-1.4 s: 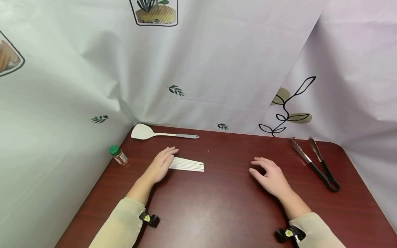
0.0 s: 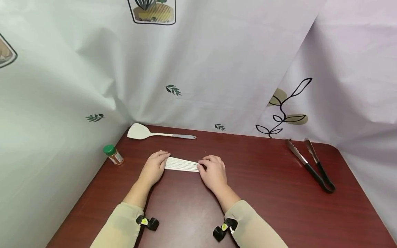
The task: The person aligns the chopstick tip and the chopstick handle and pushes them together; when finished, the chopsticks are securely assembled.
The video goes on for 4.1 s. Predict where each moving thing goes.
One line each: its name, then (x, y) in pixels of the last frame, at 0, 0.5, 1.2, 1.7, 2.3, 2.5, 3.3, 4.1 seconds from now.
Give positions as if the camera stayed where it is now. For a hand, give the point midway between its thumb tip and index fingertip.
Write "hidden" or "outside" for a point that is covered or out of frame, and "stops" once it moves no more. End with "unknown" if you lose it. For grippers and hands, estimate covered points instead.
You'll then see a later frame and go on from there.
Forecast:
white chopstick handle: (171, 158) (171, 158) (171, 158) (171, 159) (173, 158) (176, 158) (198, 157) (220, 158)
white chopstick tip: (189, 161) (189, 161) (190, 163) (192, 161) (195, 160) (198, 160) (220, 159) (242, 161)
left hand: (164, 158) (164, 158) (164, 159) (165, 159) (169, 160) (173, 159) (195, 158) (215, 159)
right hand: (194, 165) (194, 164) (195, 167) (197, 163) (198, 161) (201, 161) (224, 160) (246, 163)

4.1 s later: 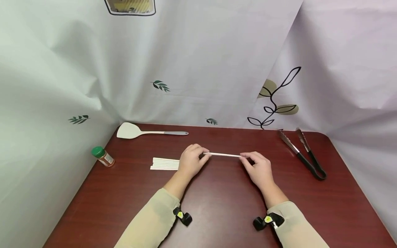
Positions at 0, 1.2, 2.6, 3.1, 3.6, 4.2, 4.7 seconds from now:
white chopstick handle: (212, 154) (226, 155) (224, 154) stops
white chopstick tip: (234, 156) (247, 157) (252, 157) (251, 157) (253, 157) stops
left hand: (208, 155) (222, 157) (221, 157) (221, 156) (219, 155) stops
right hand: (239, 157) (249, 158) (251, 159) (251, 158) (254, 158) stops

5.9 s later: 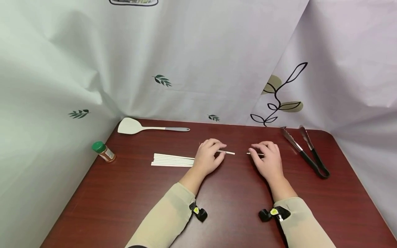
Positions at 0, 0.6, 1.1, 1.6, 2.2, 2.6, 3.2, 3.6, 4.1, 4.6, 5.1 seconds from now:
left hand: (223, 150) (212, 154) (200, 154) (180, 155) (158, 155) (158, 155) (159, 157) (160, 157) (160, 156) (163, 155) (167, 156)
right hand: (250, 149) (229, 150) (212, 154) (198, 159) (186, 159) (188, 158) (187, 161) (188, 159) (185, 160) (188, 161) (193, 162)

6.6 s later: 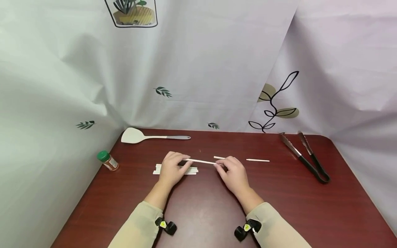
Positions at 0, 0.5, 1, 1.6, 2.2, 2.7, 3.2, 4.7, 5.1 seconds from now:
white chopstick handle: (192, 161) (202, 160) (210, 161) (223, 164) (226, 165) (227, 169) (225, 165) (227, 162) (227, 160)
white chopstick tip: (212, 163) (222, 162) (232, 163) (246, 166) (247, 168) (246, 170) (250, 167) (255, 163) (256, 162)
left hand: (188, 161) (197, 161) (207, 161) (221, 165) (224, 167) (227, 171) (225, 169) (225, 162) (226, 162)
right hand: (213, 166) (223, 165) (234, 165) (249, 169) (247, 170) (244, 171) (248, 170) (254, 165) (256, 165)

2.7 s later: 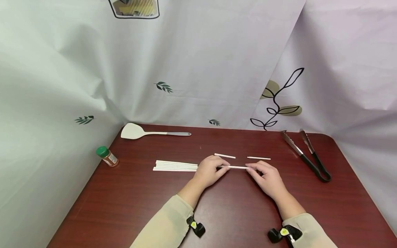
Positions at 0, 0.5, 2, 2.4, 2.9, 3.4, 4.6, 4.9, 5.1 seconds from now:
white chopstick handle: (228, 167) (226, 163) (228, 159) (229, 158) (230, 158) (230, 157) (230, 155) (230, 155) (226, 155)
white chopstick tip: (247, 168) (251, 165) (257, 161) (257, 160) stops
left hand: (228, 168) (226, 166) (225, 160) (227, 160) (227, 159) (227, 158) (226, 156) stops
right hand: (246, 169) (249, 168) (255, 163) (257, 163) (256, 162) (256, 162) (258, 159) (256, 158) (253, 158)

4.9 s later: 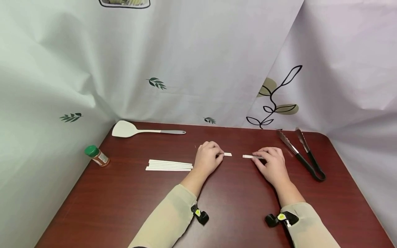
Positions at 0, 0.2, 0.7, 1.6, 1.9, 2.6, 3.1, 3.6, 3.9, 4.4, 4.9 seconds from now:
left hand: (220, 155) (220, 155) (218, 160) (203, 163) (198, 163) (180, 159) (158, 159) stops
right hand: (252, 158) (249, 158) (240, 161) (222, 161) (216, 162) (200, 165) (186, 166) (183, 165) (183, 166) (183, 167) (186, 162)

